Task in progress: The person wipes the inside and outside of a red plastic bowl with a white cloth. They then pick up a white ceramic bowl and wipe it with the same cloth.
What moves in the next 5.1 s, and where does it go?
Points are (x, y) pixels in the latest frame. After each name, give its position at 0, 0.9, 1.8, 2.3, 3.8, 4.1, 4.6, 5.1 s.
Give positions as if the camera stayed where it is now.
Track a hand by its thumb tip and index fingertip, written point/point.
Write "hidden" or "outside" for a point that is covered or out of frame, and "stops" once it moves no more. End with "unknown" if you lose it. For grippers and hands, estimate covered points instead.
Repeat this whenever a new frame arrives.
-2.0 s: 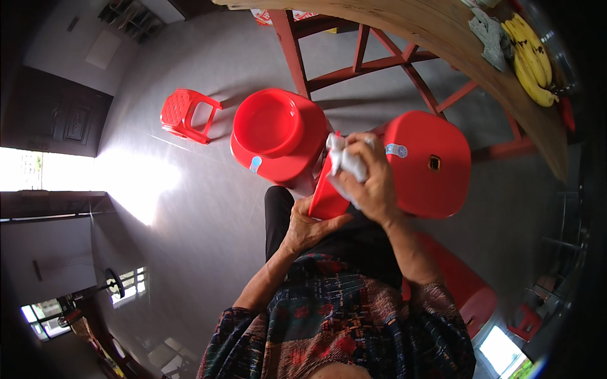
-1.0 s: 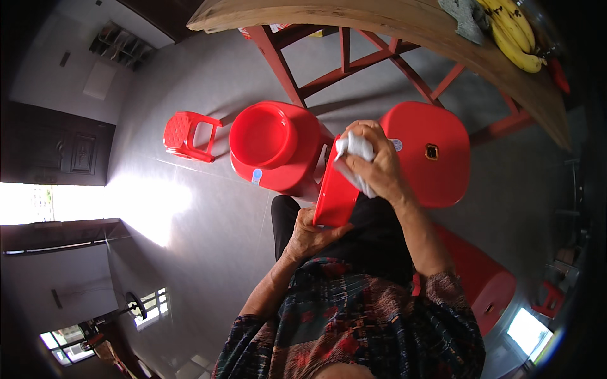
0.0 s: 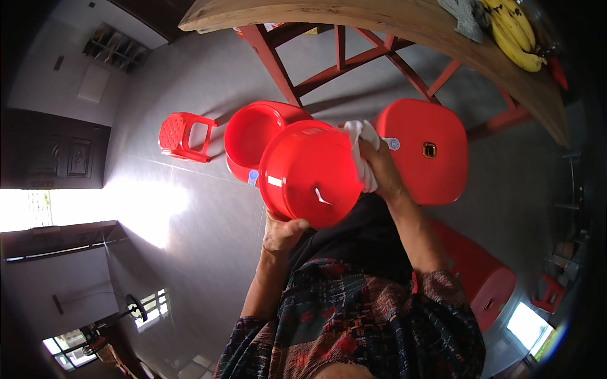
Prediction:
red plastic bowl: (311, 174) (327, 175) (313, 172) (323, 181) (314, 168) (317, 174) (314, 181) (313, 172)
white cloth: (361, 150) (345, 167) (382, 165) (332, 162) (297, 205) (333, 187) (312, 211) (308, 212)
left hand: (307, 223)/(295, 177) (346, 212)/(343, 197) (290, 193)/(277, 169) (298, 190)/(292, 169) (264, 182)/(281, 171) (276, 176)/(276, 157) (273, 169)/(278, 156) (280, 183)/(279, 169)
right hand: (351, 143)/(344, 129) (342, 147)/(344, 128) (379, 154)/(380, 140) (336, 171)/(330, 158) (309, 214)/(291, 202) (333, 193)/(325, 179) (316, 224)/(308, 212) (310, 223)/(305, 210)

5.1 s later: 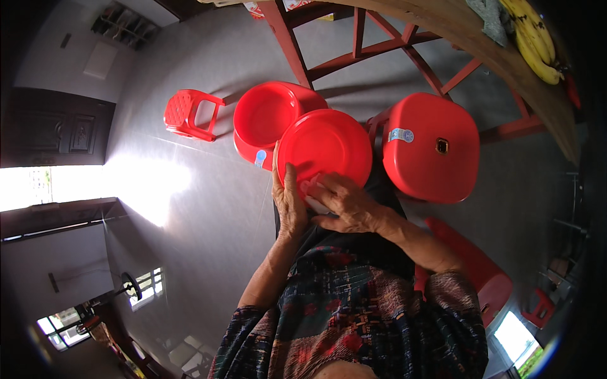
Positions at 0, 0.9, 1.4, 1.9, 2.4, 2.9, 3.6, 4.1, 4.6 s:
red plastic bowl: (323, 156) (330, 170) (332, 162) (333, 163) (337, 159) (349, 156) (324, 148) (313, 153) (331, 157)
white cloth: (316, 197) hidden hidden (319, 196) (308, 181) (325, 134) (331, 140) (330, 200) (332, 189)
left hand: (289, 165)/(287, 151) (302, 169)/(307, 161) (305, 163)/(299, 151) (284, 162)/(300, 154) (278, 164)/(306, 159) (296, 163)/(303, 149) (289, 156)/(283, 141) (283, 163)/(271, 143) (304, 161)/(286, 144)
right hand: (317, 209)/(313, 195) (344, 156)/(343, 150) (335, 150)/(339, 133) (327, 200)/(317, 194) (312, 187)/(303, 175) (324, 118)/(327, 113) (320, 152)/(331, 132) (336, 200)/(328, 196) (336, 192)/(335, 187)

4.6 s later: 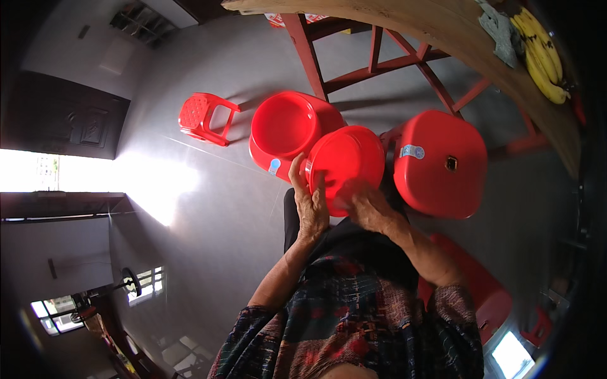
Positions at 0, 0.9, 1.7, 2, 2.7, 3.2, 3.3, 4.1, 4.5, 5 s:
red plastic bowl: (345, 170) (278, 125) (283, 130) (284, 128) (285, 168) outside outside outside outside hidden
stack of red plastic bowls: (285, 125) (285, 125) (283, 132) (284, 130) (290, 171) outside outside outside outside outside
white cloth: (343, 201) (352, 203) (331, 146) (332, 145) (345, 181) (458, 110) (476, 90) (449, 33) (448, 32) (443, 31)
left hand: (320, 172)/(303, 154) (255, 137)/(249, 136) (291, 168)/(273, 145) (278, 153)/(277, 146) (272, 194)/(276, 172) (241, 38)/(267, 26) (262, 6)/outside outside outside outside
right hand: (347, 204)/(347, 199) (351, 204)/(344, 194) (326, 140)/(326, 126) (323, 136)/(323, 139) (338, 179)/(331, 171) (464, 110)/(464, 79) (477, 91)/(480, 65) (445, 46)/(451, 18) (448, 43)/(452, 19) (441, 44)/(448, 19)

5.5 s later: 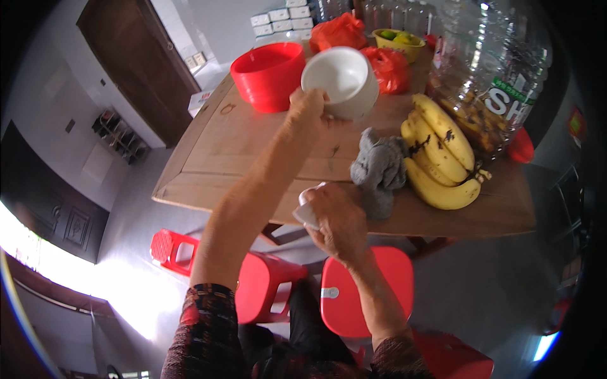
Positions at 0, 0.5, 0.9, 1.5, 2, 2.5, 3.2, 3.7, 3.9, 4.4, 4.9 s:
white cloth: (308, 207) (320, 206) (316, 266) (311, 316) (282, 297) (277, 293) (248, 290) (253, 299) (242, 301) (248, 317) (257, 334)
stack of white ceramic bowls: (343, 89) (218, 237) (235, 287) (249, 284) (239, 286) stops
white ceramic bowl: (337, 76) (200, 237) (233, 285) (253, 282) (246, 285) (247, 285) (247, 302) (263, 312) (257, 309) (256, 323) (253, 320)
left hand: (329, 94)/(327, 87) (198, 247)/(209, 230) (233, 293)/(229, 281) (248, 287)/(239, 280) (240, 286)/(233, 285) (240, 283)/(235, 287) (244, 311)/(240, 303) (240, 304)/(257, 297) (236, 306)/(249, 297) (255, 323)/(256, 306) (236, 318)/(255, 307)
right hand: (312, 217)/(309, 197) (316, 203)/(314, 186) (316, 261)/(313, 247) (310, 310)/(307, 305) (276, 289)/(280, 285) (271, 284)/(275, 280) (249, 295)/(249, 290) (251, 307)/(253, 298) (248, 311)/(246, 297) (262, 323)/(259, 317) (261, 340)/(249, 326)

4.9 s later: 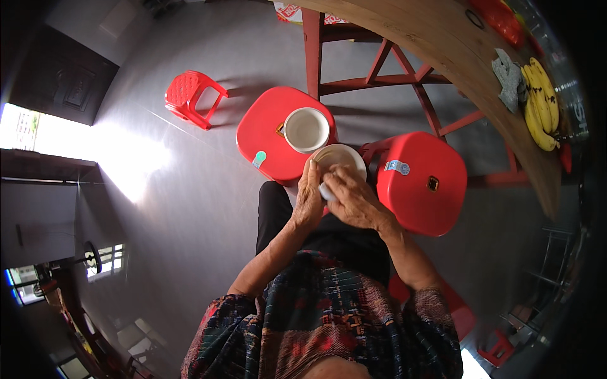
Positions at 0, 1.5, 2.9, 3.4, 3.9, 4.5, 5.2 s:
white cloth: (327, 190) (316, 191) (301, 189) (348, 145) (323, 161) (336, 157) (348, 152)
white ceramic bowl: (338, 167) (322, 162) (327, 166) (316, 168) (312, 153) (317, 157) (337, 177)
left hand: (312, 160)/(332, 155) (316, 167)/(330, 157) (318, 191)/(319, 175) (292, 162)/(315, 148) (303, 154)/(316, 140) (298, 158)/(322, 139) (325, 179)/(340, 169)
right hand: (328, 199)/(323, 176) (317, 205)/(318, 191) (308, 193)/(308, 175) (350, 141)/(343, 136) (327, 172)/(337, 146) (334, 164)/(340, 139) (347, 157)/(346, 141)

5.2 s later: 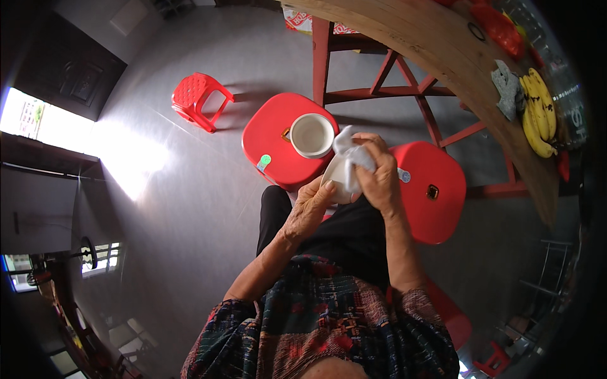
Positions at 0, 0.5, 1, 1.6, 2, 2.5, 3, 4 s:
white cloth: (352, 156) (338, 178) (358, 176) (343, 167) (324, 208) (388, 185) (428, 196) (448, 204)
white ceramic bowl: (340, 180) (323, 159) (326, 165) (335, 187) (332, 175) (365, 181) (416, 178) (427, 167)
left hand: (329, 181)/(343, 173) (297, 160)/(326, 149) (294, 166)/(323, 155) (317, 181)/(335, 172) (306, 176)/(328, 171) (362, 210)/(366, 202) (383, 208)/(396, 192) (318, 173)/(318, 165)
right hand: (351, 161)/(350, 145) (336, 182)/(341, 162) (355, 176)/(362, 162) (346, 173)/(341, 157) (329, 210)/(329, 204) (383, 186)/(388, 181) (426, 191)/(427, 189) (451, 191)/(448, 195)

